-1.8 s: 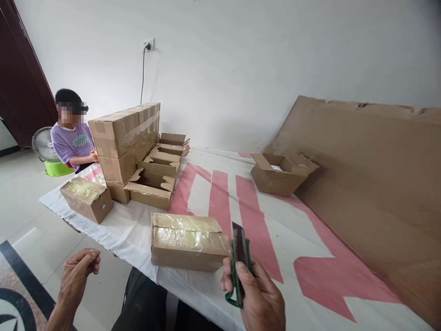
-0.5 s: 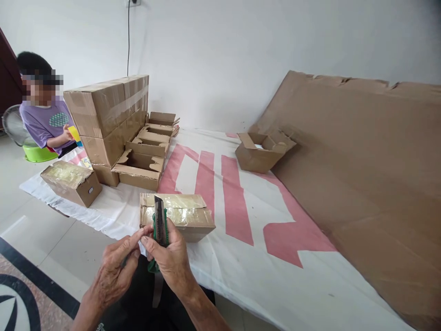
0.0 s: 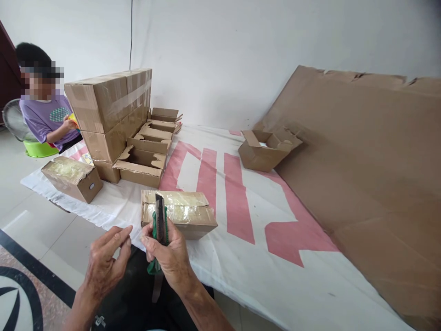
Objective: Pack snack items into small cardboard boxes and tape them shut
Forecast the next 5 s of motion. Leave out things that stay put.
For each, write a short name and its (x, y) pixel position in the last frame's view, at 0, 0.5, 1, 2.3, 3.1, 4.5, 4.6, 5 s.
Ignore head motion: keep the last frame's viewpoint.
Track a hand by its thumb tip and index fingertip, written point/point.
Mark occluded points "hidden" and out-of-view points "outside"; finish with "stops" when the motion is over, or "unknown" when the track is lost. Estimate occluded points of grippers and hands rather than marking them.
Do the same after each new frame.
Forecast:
green utility knife: (159, 230) (149, 236) (150, 238) (229, 198) (224, 203) (209, 203) (195, 203) (174, 202)
left hand: (130, 240)/(140, 226) (135, 248)/(138, 247) (128, 244)/(134, 246) (81, 235)/(88, 235) (144, 207)/(145, 205) (146, 217)/(156, 202) (147, 218)/(156, 202) (147, 220)/(155, 202)
right hand: (140, 236)/(148, 232) (131, 244)/(138, 241) (131, 246)/(133, 243) (216, 200)/(217, 202) (211, 205)/(211, 204) (204, 205)/(198, 203) (195, 206)/(184, 204) (180, 204)/(177, 210)

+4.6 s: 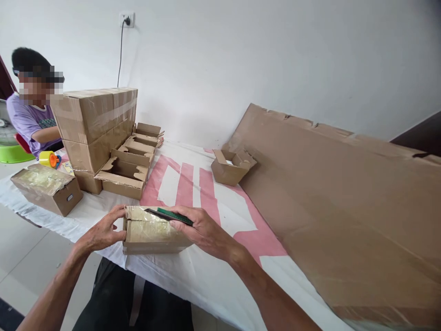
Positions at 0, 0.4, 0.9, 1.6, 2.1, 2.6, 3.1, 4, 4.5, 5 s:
green utility knife: (172, 216) (152, 215) (147, 215) (196, 236) (222, 247) (226, 266) stops
small taped cardboard box: (155, 230) (155, 231) (154, 232) (160, 232) (162, 231) (161, 230) (157, 232) (158, 235) (159, 237) (161, 238)
red snack bag: hidden hidden hidden hidden hidden (159, 229) (159, 229) (159, 229) (156, 230) (166, 216)
left hand: (127, 232)/(137, 215) (128, 234)/(136, 215) (127, 233)/(137, 216) (131, 231)/(140, 215) (135, 228)/(142, 215) (141, 246)/(139, 197) (134, 241)/(139, 202) (132, 242)/(138, 204) (134, 247)/(140, 204) (135, 250)/(139, 203)
right hand: (173, 220)/(163, 217) (159, 217)/(157, 223) (154, 215)/(156, 220) unknown

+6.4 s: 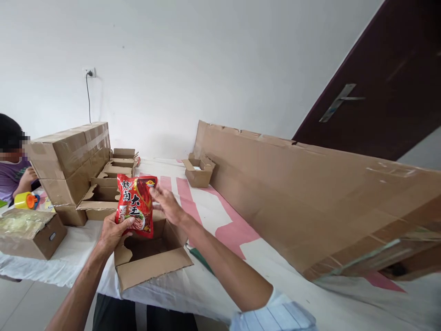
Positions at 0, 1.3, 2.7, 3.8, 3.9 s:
red snack bag: (136, 206) (137, 202) (137, 192) (200, 195) (200, 197)
left hand: (138, 218)/(134, 217) (136, 213)/(134, 211) (138, 202)/(132, 197) (107, 212)/(112, 201) (109, 211)/(113, 200)
right hand: (148, 189)/(146, 193) (141, 211)/(136, 206) unknown

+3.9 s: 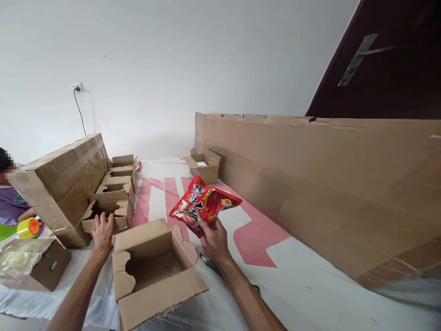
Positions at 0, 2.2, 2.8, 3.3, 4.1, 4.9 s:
small taped cardboard box: (155, 268) (155, 268) (155, 268) (155, 268) (151, 263) (153, 214)
red snack bag: (203, 204) hidden (106, 227) (115, 220) (111, 220) (111, 220)
open empty cardboard box: (107, 216) (109, 197) stops
left hand: (110, 230)/(114, 216) (92, 208)/(90, 200) (108, 239)/(112, 235) (118, 230)/(116, 222) (142, 295)/(142, 294) (143, 226)/(147, 225)

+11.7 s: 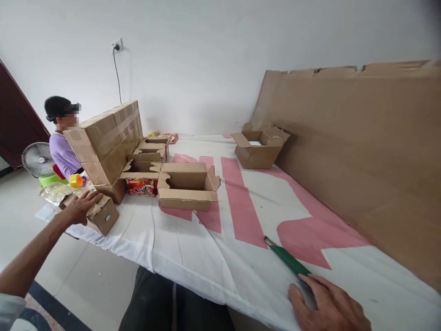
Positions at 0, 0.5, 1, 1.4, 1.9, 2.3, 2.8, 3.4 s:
green utility knife: (289, 261) (289, 261) (289, 261) (289, 261) (289, 261) (289, 261) (292, 256) (280, 228)
small taped cardboard box: (92, 211) (114, 216) (185, 237) (180, 237) (182, 239) (184, 238) (183, 236) (188, 234)
left hand: (83, 222)/(104, 196) (119, 225)/(127, 199) (178, 231)/(174, 207) (148, 219)/(148, 219) (152, 224)/(151, 223) (154, 230)/(153, 227) (152, 226)/(152, 226) (159, 229)/(160, 219)
right hand: (293, 285)/(292, 276) (295, 280)/(295, 274) (295, 280)/(294, 271) (295, 280)/(294, 270) (292, 279)/(296, 267) (216, 262)/(216, 236) (289, 261)/(286, 253) (290, 235)/(278, 245)

